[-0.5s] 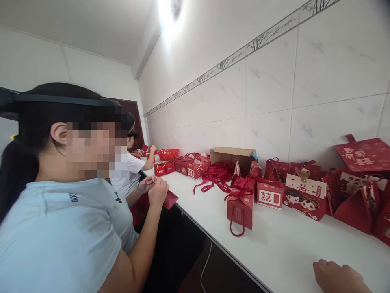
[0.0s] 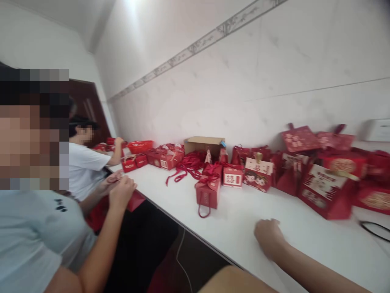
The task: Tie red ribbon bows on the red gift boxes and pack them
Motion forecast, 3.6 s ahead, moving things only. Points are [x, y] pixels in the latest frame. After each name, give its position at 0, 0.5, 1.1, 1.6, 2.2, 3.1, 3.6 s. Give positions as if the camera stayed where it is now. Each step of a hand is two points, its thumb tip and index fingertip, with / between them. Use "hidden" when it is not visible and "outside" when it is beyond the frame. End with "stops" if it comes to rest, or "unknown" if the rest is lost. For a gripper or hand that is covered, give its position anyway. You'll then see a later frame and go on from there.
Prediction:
red gift box with ribbon bow and cord handle: [208, 191] [207, 190] [223, 203] [268, 206] [287, 204] [291, 200] [279, 206]
right hand: [263, 238]/[258, 239] [274, 215]/[270, 217] [272, 209]/[270, 212] [277, 214]/[293, 188] [295, 214]/[304, 185] [297, 215]/[307, 184] [293, 223]/[293, 185]

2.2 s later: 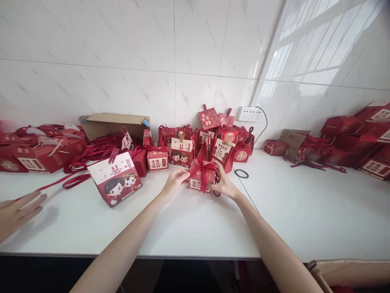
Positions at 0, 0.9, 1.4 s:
left hand: [191, 173]/[188, 177] [194, 188]/[190, 186] [189, 171]/[187, 165]
right hand: [206, 186]/[211, 159] [207, 186]/[213, 159] [205, 194]/[204, 162]

